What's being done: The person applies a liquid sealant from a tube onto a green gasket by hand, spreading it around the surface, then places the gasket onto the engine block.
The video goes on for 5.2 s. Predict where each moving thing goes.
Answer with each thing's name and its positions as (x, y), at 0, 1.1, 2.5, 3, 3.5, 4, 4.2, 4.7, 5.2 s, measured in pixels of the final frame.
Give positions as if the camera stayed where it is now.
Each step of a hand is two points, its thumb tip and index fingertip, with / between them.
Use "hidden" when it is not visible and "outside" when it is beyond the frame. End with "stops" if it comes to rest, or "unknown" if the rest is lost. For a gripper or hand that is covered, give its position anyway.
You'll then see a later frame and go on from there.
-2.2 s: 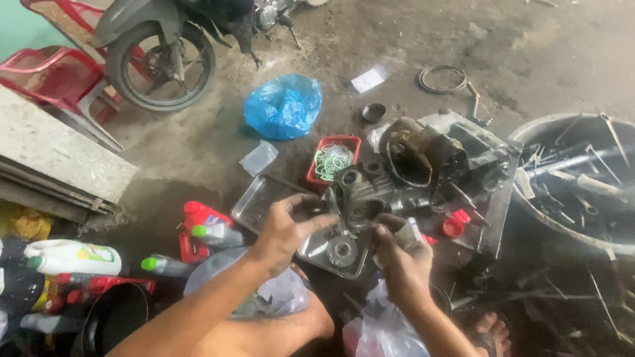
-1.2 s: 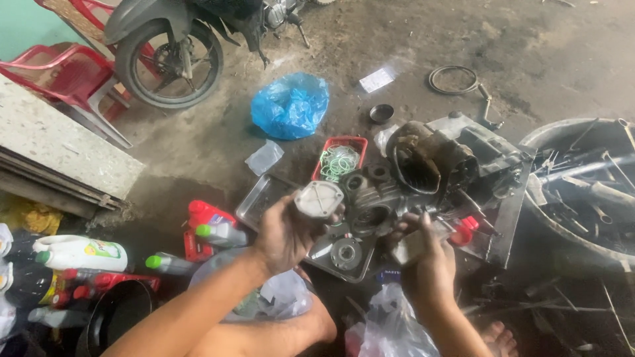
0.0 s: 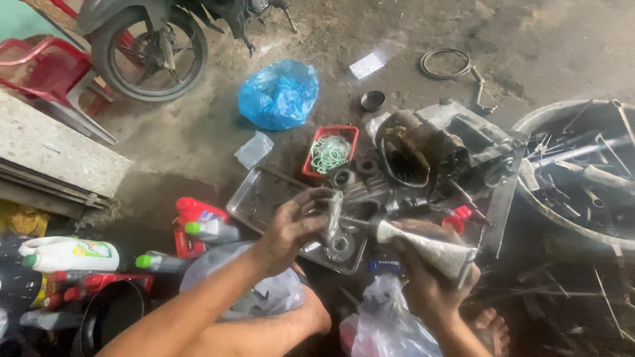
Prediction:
white sealant tube: (425, 246) (440, 209) hidden hidden hidden hidden (566, 283) (461, 209) (363, 228)
silver metal engine cover: (331, 214) (308, 200) (296, 176) (303, 164) (308, 163) (309, 159) (306, 157) (263, 161) (277, 206)
green gasket: hidden hidden hidden hidden hidden hidden (318, 149) (285, 161) (319, 215)
left hand: (326, 223)/(334, 198) (323, 214)/(319, 190) (305, 161)/(309, 169) (308, 146)/(310, 155) (307, 148)/(313, 154) (309, 142)/(310, 154) (316, 150)/(310, 153) (278, 156)/(271, 156) (307, 208)/(304, 203)
right hand: (399, 242)/(410, 231) (434, 207)/(431, 210) unknown

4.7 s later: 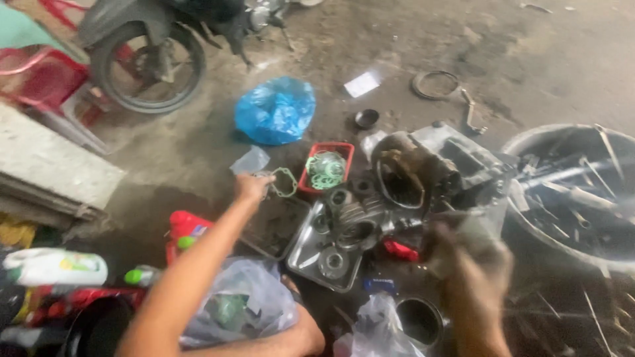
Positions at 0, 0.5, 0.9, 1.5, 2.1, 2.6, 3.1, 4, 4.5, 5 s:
white sealant tube: (458, 245) (361, 258) (369, 261) (426, 252) (409, 259) (404, 268) (396, 273) (386, 280) (386, 277) (389, 272)
silver metal engine cover: (259, 182) (275, 236) (285, 250) (290, 252) (296, 253) (297, 254) (294, 253) (284, 244) (278, 239) (273, 238)
green gasket: (282, 182) (317, 246) (324, 245) (324, 248) (332, 253) (331, 255) (329, 252) (319, 234) (314, 228) (310, 227)
left hand: (275, 177)/(267, 177) (305, 239)/(303, 232) (308, 258)/(311, 252) (314, 264)/(315, 252) (321, 265)/(325, 251) (324, 270)/(327, 258) (322, 267)/(326, 257) (311, 254)/(312, 242) (307, 246)/(310, 235) (300, 243)/(302, 234)
right hand: (434, 228)/(434, 224) (331, 259)/(339, 254) (343, 254)/(347, 254) (468, 231)/(410, 238) (392, 257)/(406, 247) (381, 262)/(397, 250) (372, 269)/(391, 254) (367, 274)/(382, 258) (367, 272)/(382, 257) (370, 268)/(385, 253)

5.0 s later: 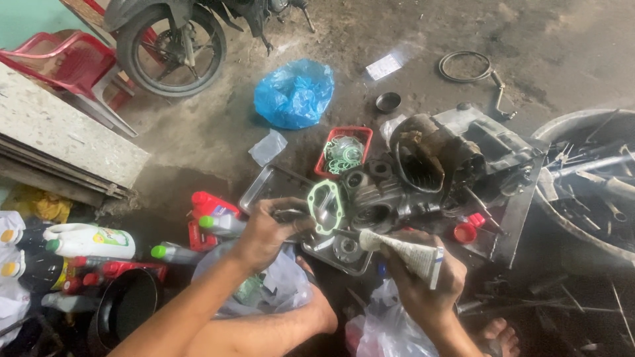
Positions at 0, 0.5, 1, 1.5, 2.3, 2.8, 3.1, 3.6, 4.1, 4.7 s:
white sealant tube: (405, 254) (410, 250) (415, 248) (412, 250) (423, 247) (424, 248) (427, 248) (421, 257) (432, 256) (384, 279)
silver metal engine cover: (289, 216) (289, 220) (291, 224) (289, 222) (301, 234) (305, 237) (305, 238) (310, 241) (308, 238) (296, 239)
green gasket: (325, 207) (327, 211) (328, 218) (326, 217) (337, 232) (341, 239) (341, 240) (345, 245) (344, 242) (332, 252)
left hand: (316, 223)/(318, 214) (316, 227)/(321, 221) (319, 235)/(322, 224) (314, 232)/(318, 222) (326, 245)/(325, 233) (329, 254)/(333, 242) (329, 255)/(334, 240) (334, 261)/(341, 249) (332, 257)/(337, 247) (313, 254)/(319, 255)
right hand: (385, 249)/(401, 235) (392, 245)/(406, 233) (395, 242)/(410, 232) (391, 246)/(408, 235) (403, 242)/(417, 233) (403, 240)/(420, 232) (405, 241)/(424, 231) (396, 249)/(415, 239) (416, 254)/(430, 239) (372, 248)/(374, 233)

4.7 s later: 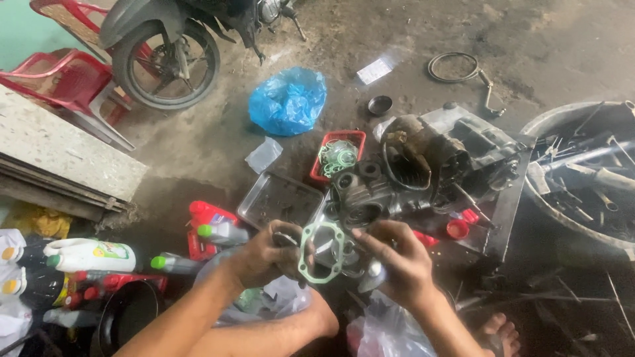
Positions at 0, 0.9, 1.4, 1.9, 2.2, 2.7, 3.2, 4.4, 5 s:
white sealant tube: (373, 276) (372, 293) (376, 292) (366, 295) (361, 299) (358, 296) (346, 296) (342, 291) (343, 275)
silver metal engine cover: (286, 241) (300, 248) (302, 248) (300, 242) (298, 237) (302, 237) (306, 237) (300, 234) (306, 244)
green gasket: (321, 252) (337, 266) (338, 268) (335, 256) (333, 249) (337, 240) (342, 231) (333, 230) (338, 242)
left hand: (302, 254)/(308, 255) (314, 268)/(324, 267) (316, 265)/(325, 267) (317, 257)/(324, 256) (318, 252)/(322, 250) (324, 245)/(324, 244) (331, 245)/(330, 237) (326, 245)/(324, 239) (330, 266)/(336, 252)
right hand: (361, 246)/(361, 232) (352, 260)/(361, 258) (358, 260)/(367, 255) (351, 262)/(360, 257) (350, 262)/(353, 260) (353, 262)/(363, 263) (340, 265)/(353, 280) (336, 262)/(334, 248) (358, 259)/(335, 233)

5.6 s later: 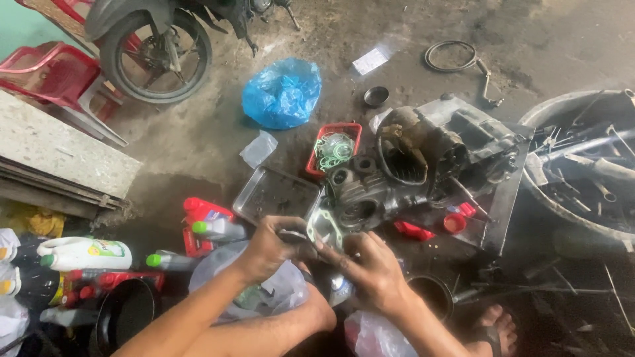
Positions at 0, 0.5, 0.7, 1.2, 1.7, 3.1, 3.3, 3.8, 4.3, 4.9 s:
white sealant tube: (340, 289) (355, 287) (347, 277) (347, 269) (347, 273) (405, 240) (408, 238) (409, 235) stops
silver metal engine cover: (293, 236) (288, 232) (295, 239) (289, 244) (288, 246) (281, 213) (285, 213) (290, 210) (306, 207) (308, 207)
green gasket: (324, 230) (323, 232) (330, 245) (322, 250) (320, 254) (301, 198) (304, 198) (309, 196) (320, 194) (321, 192)
left hand: (319, 251)/(319, 239) (314, 243)/(315, 239) (320, 262)/(324, 246) (314, 265)/(317, 256) (313, 268)/(313, 260) (301, 221)/(299, 208) (306, 222)/(305, 208) (319, 216)/(312, 204) (328, 214)/(325, 203) (327, 207)/(322, 199)
right hand: (344, 260)/(324, 246) (338, 263)/(337, 243) (343, 251)/(335, 237) (351, 240)/(339, 227) (352, 242)/(334, 234) (398, 222)/(395, 204) (404, 217)/(397, 201) (394, 213)/(397, 198) stops

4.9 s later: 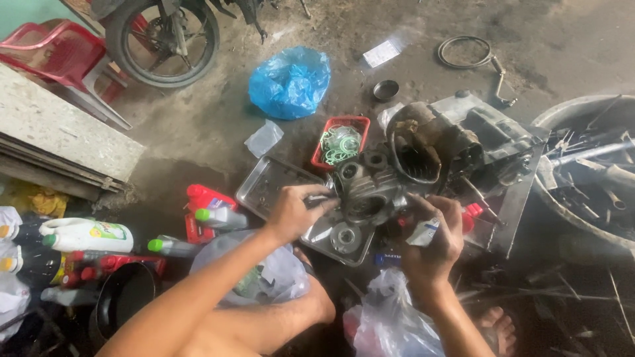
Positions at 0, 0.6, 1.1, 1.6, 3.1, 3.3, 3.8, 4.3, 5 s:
white sealant tube: (423, 233) (426, 232) (445, 230) (428, 244) (396, 265) (393, 266) (390, 264) (397, 255) (407, 251)
silver metal engine cover: (317, 200) (314, 197) (306, 202) (308, 223) (329, 217) (326, 212) (319, 205) (316, 206) (324, 216)
left hand: (337, 201)/(332, 193) (333, 213)/(332, 175) (319, 189)/(316, 172) (300, 201)/(330, 205) (319, 217)/(338, 194) (317, 215)/(334, 191) (308, 209)/(326, 185) (302, 209)/(320, 181) (310, 217)/(325, 193)
right hand: (411, 213)/(411, 198) (410, 215)/(413, 198) (422, 210)/(425, 197) (392, 232)/(394, 208) (362, 250)/(369, 238) (359, 254)/(367, 240) (356, 252)/(364, 236) (363, 246)/(373, 229) (376, 236)/(383, 224)

